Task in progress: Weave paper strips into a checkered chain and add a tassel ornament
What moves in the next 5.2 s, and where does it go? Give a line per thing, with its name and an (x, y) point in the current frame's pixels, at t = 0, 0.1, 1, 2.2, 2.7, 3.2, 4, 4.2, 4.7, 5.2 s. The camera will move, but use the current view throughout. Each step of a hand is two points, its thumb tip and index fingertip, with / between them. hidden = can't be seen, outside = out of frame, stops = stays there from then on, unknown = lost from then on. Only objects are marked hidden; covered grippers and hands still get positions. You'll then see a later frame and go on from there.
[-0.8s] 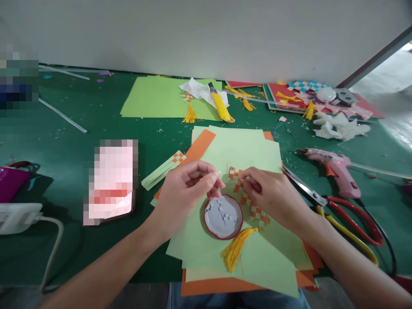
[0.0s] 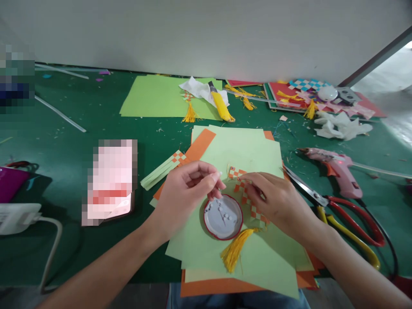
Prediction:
small white bead: hidden hidden hidden hidden hidden (240, 206) (237, 200) (237, 199) stops
left hand: (216, 175)/(217, 183) (215, 175)/(218, 182) (210, 174)/(212, 168) (212, 175)/(214, 171) (213, 176)/(215, 171) (221, 190)/(221, 197) (229, 200)/(229, 211) (231, 199)/(230, 210) (233, 198)/(232, 209) (235, 198)/(233, 210)
right hand: (248, 185)/(240, 181) (249, 187)/(239, 182) (244, 222)/(243, 228) (237, 207)/(234, 210) (237, 208)/(237, 215) (239, 205)/(241, 209) (236, 196)/(240, 206) (236, 195)/(239, 205) (239, 193)/(239, 201) (239, 193)/(240, 201)

